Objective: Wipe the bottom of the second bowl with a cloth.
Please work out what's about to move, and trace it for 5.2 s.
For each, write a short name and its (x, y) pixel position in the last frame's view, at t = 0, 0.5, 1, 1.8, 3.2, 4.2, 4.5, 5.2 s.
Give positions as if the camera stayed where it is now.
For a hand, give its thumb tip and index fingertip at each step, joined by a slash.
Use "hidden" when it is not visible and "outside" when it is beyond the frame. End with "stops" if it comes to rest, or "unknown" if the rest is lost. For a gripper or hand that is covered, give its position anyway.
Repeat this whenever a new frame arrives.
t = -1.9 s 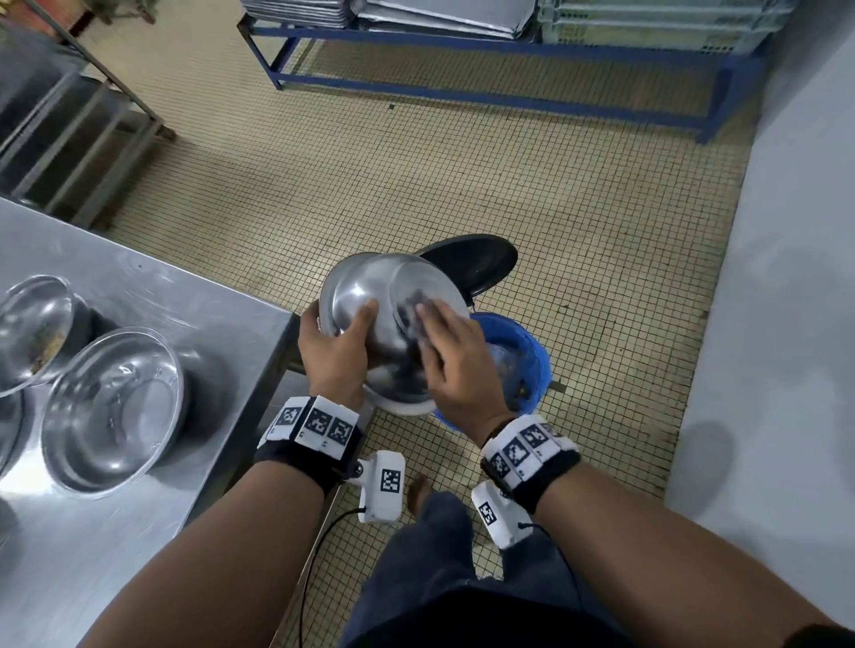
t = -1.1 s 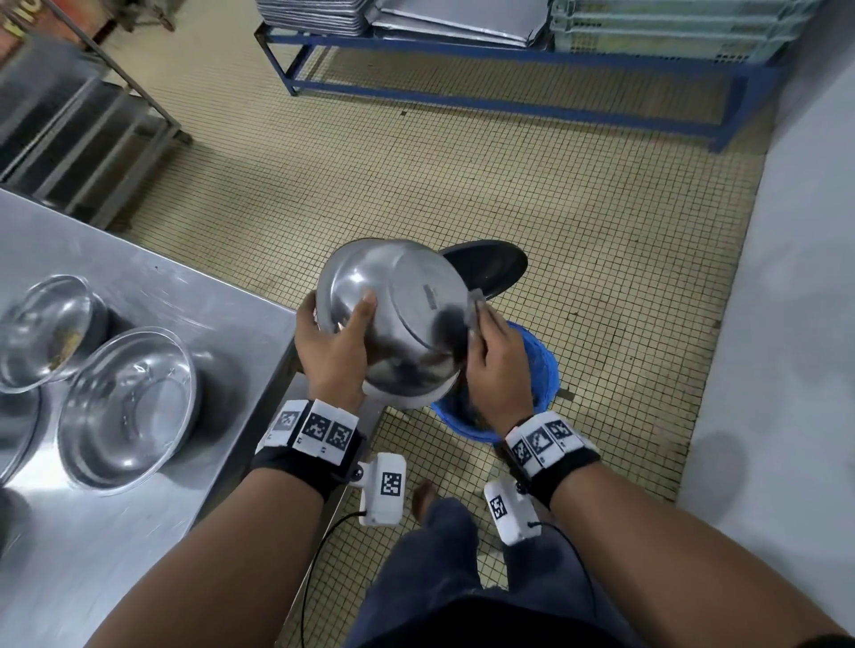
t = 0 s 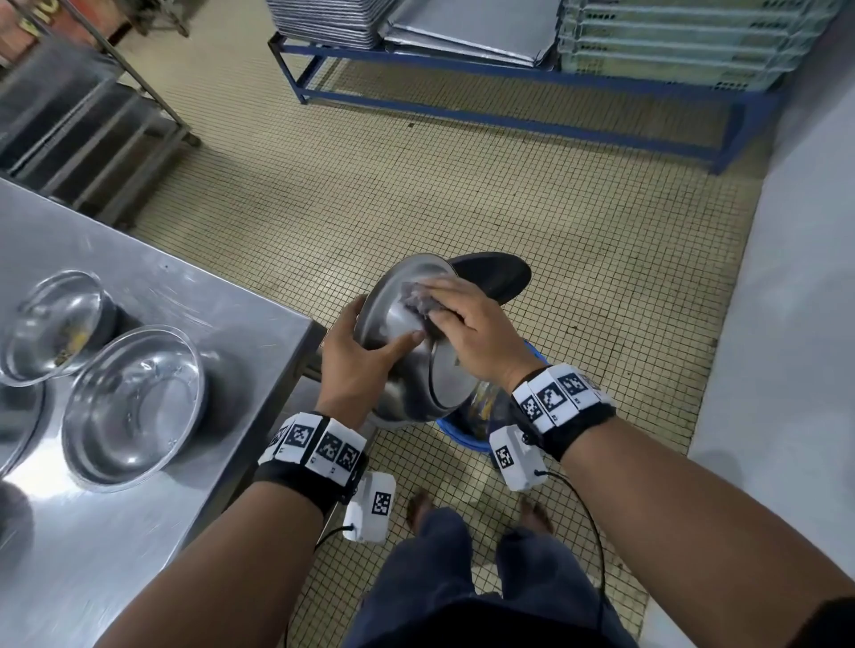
stainless steel bowl with barcode sticker: (413, 339) (405, 339) (401, 326) (409, 337) (410, 316) (372, 227) (376, 223) (354, 222)
grey cloth: (419, 299) (439, 298) (446, 312) (431, 281) (412, 239) (401, 225) (386, 265) (463, 158)
left hand: (426, 331)/(373, 297) (410, 321)/(368, 302) (389, 305)/(352, 291) (407, 336)/(367, 304) (380, 313)/(358, 282) (309, 228)/(297, 227) (308, 214)/(289, 208) (269, 225)/(267, 208)
right hand: (432, 306)/(418, 287) (447, 313)/(437, 291) (446, 337)/(448, 301) (437, 286)/(424, 270) (426, 261)/(413, 229) (407, 293)/(402, 225) (404, 331)/(363, 282) (450, 197)/(464, 122)

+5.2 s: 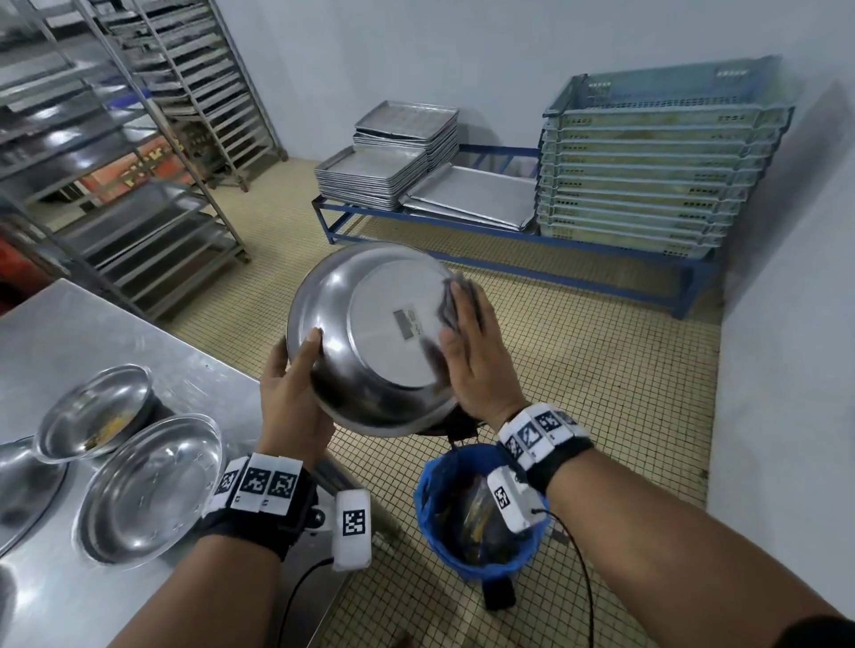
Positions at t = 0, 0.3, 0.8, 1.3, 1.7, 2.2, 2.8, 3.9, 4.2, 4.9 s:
stainless steel bowl with barcode sticker: (378, 338) (390, 361) (387, 378) (389, 368) (402, 355) (394, 342) (379, 300) (396, 228) (418, 254) (411, 275)
grey cloth: (456, 302) (452, 304) (445, 308) (439, 313) (422, 299) (444, 289) (404, 274) (434, 238) (442, 166) (399, 196)
left hand: (321, 336)/(320, 325) (361, 352)/(340, 331) (372, 374)/(344, 344) (360, 358)/(331, 333) (364, 348)/(339, 330) (361, 335)/(341, 314) (337, 289)/(326, 268) (339, 230)/(329, 223) (385, 246)/(363, 232) (385, 271)/(367, 242)
right hand: (446, 326)/(457, 280) (403, 322)/(388, 294) (399, 339)/(387, 313) (437, 341)/(442, 294) (411, 338)/(422, 281) (432, 320)/(445, 272) (392, 318)/(393, 270) (434, 288)/(426, 235) (456, 171)/(445, 148) (407, 177)/(391, 178)

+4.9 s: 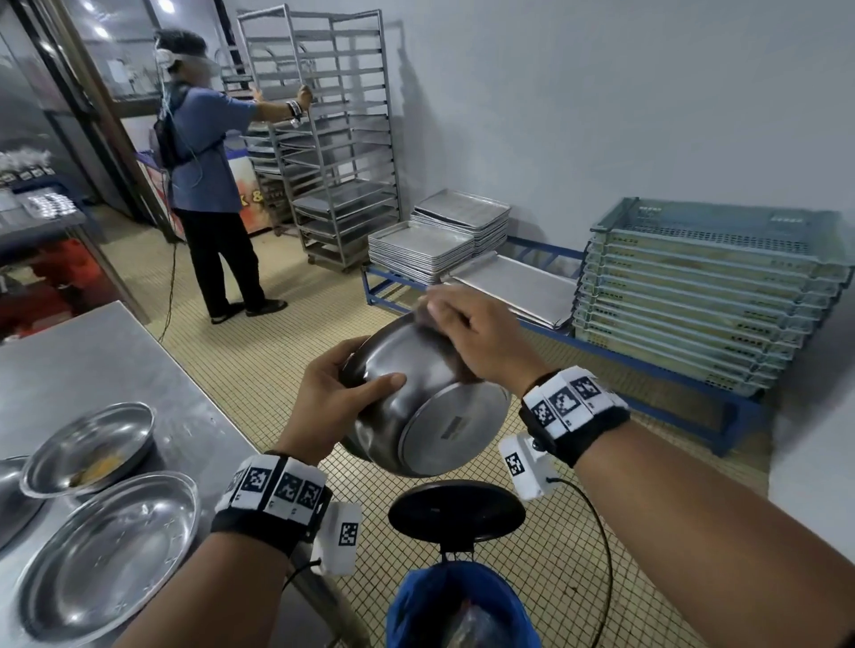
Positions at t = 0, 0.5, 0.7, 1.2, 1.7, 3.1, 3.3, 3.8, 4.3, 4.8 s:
stainless steel bowl with barcode sticker: (423, 393) (424, 402) (426, 412) (424, 414) (427, 404) (420, 417) (423, 418) (425, 420) (425, 415) (423, 413)
grey cloth: (427, 313) (470, 330) (465, 337) (463, 336) (484, 326) (465, 335) (447, 342) (460, 338) (462, 332) (447, 334)
left hand: (398, 384)/(387, 349) (395, 394)/(382, 352) (399, 397)/(390, 356) (391, 347)/(393, 352) (364, 342)/(368, 346) (387, 348)/(385, 358) (390, 350)/(390, 360) (386, 354)/(387, 361) (387, 347)/(390, 354) (395, 354)/(394, 361)
right hand: (438, 297)/(423, 293) (471, 323)/(463, 314) (455, 333)/(451, 331) (452, 333)/(445, 335) (475, 322)/(466, 321) (457, 338)/(448, 326) (450, 334)/(441, 334) (456, 334)/(444, 334) (458, 326)/(446, 326) (442, 328)/(431, 328)

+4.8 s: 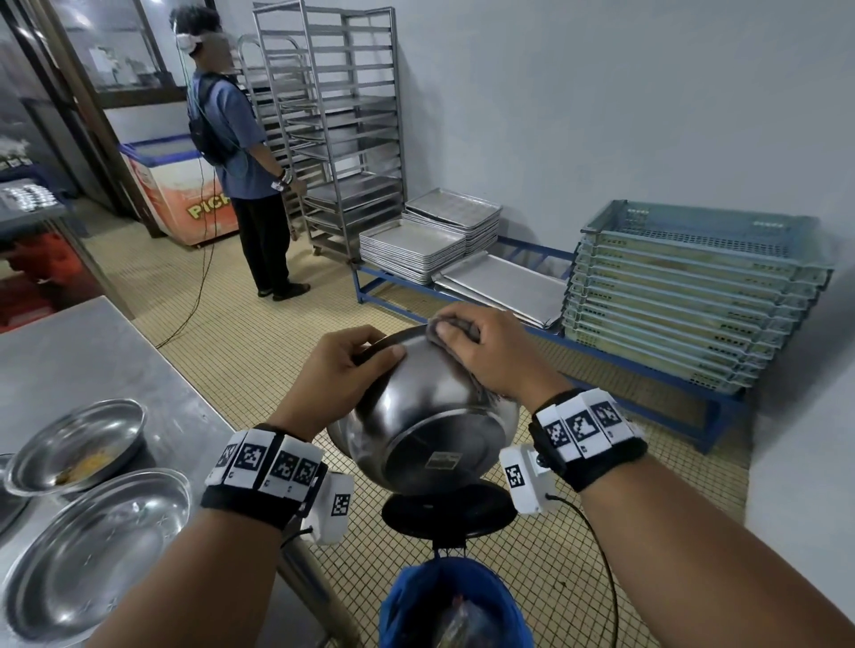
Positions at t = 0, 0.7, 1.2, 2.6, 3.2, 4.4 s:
stainless steel bowl with barcode sticker: (423, 408) (422, 404) (426, 396) (430, 400) (428, 371) (436, 384)
grey cloth: (448, 330) (466, 324) (482, 318) (455, 317) (472, 294) (501, 311)
left hand: (397, 349)/(395, 356) (379, 343)/(377, 345) (370, 335)/(376, 340) (388, 334)/(389, 337) (384, 301)/(385, 306) (378, 329)/(383, 331)
right hand: (443, 324)/(431, 324) (459, 318)/(448, 318) (475, 311)/(464, 314) (453, 311)/(440, 311) (471, 287)/(458, 288) (495, 305)/(485, 309)

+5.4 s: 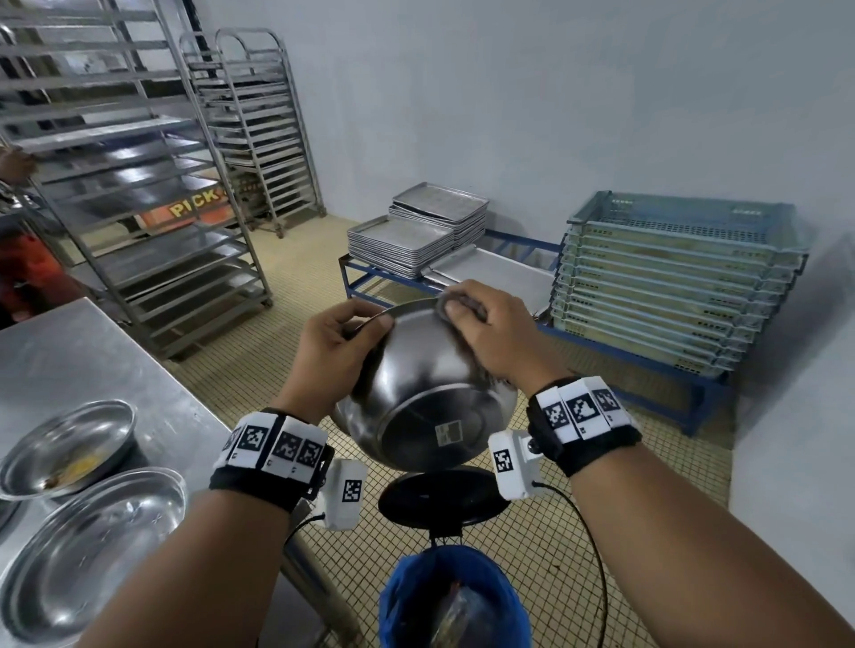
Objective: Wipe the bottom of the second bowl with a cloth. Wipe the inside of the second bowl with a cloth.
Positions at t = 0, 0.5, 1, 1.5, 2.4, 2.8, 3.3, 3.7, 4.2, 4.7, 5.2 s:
stainless steel bowl with barcode sticker: (425, 383) (429, 372) (418, 370) (422, 380) (420, 371) (423, 380) (430, 373) (424, 375) (420, 344) (411, 335) (438, 380)
grey cloth: (454, 306) (484, 295) (476, 301) (445, 303) (454, 293) (436, 305) (446, 300) (444, 297) (448, 308) (443, 378) (401, 364)
left hand: (389, 321)/(388, 322) (378, 314)/(380, 319) (379, 303)/(382, 305) (384, 317)/(389, 317) (389, 303)/(392, 306) (397, 312)/(403, 314) (403, 309)/(409, 308) (382, 309)/(389, 311) (347, 288)/(341, 312) (348, 360)/(350, 335) (360, 362)/(355, 329)
right hand: (452, 302)/(440, 300) (479, 291)/(467, 292) (471, 296)/(460, 300) (443, 298)/(432, 294) (448, 289)/(437, 291) (431, 298)/(419, 298) (440, 292)/(432, 294) (441, 292)/(430, 293) (443, 305)/(437, 301) (438, 337)/(431, 343) (405, 362)/(404, 350)

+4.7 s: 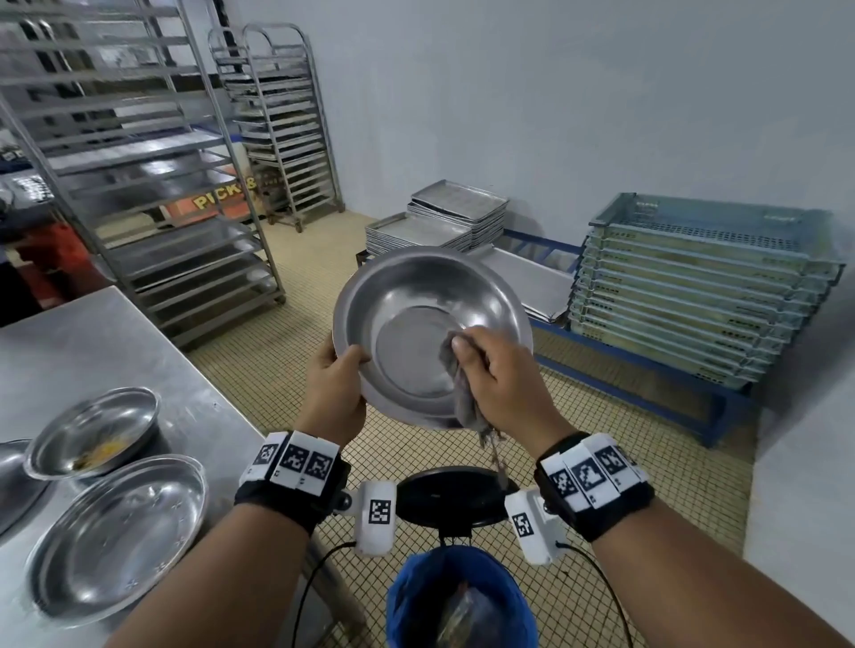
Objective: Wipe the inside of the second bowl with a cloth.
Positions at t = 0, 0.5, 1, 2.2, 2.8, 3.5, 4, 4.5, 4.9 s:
stainless steel bowl with barcode sticker: (432, 337) (457, 383) (452, 397) (476, 395) (433, 368) (431, 382) (467, 395) (427, 369) (461, 410)
grey cloth: (462, 381) (420, 364) (398, 386) (424, 367) (385, 425) (460, 351) (444, 338) (466, 373) (415, 327)
left hand: (368, 358)/(370, 334) (379, 362)/(376, 328) (377, 373)/(379, 343) (402, 369)/(404, 341) (358, 351)/(359, 329) (366, 355)/(370, 328) (392, 359)/(399, 332) (360, 345)/(369, 316) (390, 370)/(397, 345)
right hand: (460, 340)/(451, 345) (424, 362)/(423, 351) (412, 432)/(400, 386) (418, 395)/(428, 343) (397, 454)/(379, 415) (473, 387)/(466, 343) (440, 375)/(444, 330) (472, 394)/(465, 353) (420, 364)/(424, 316)

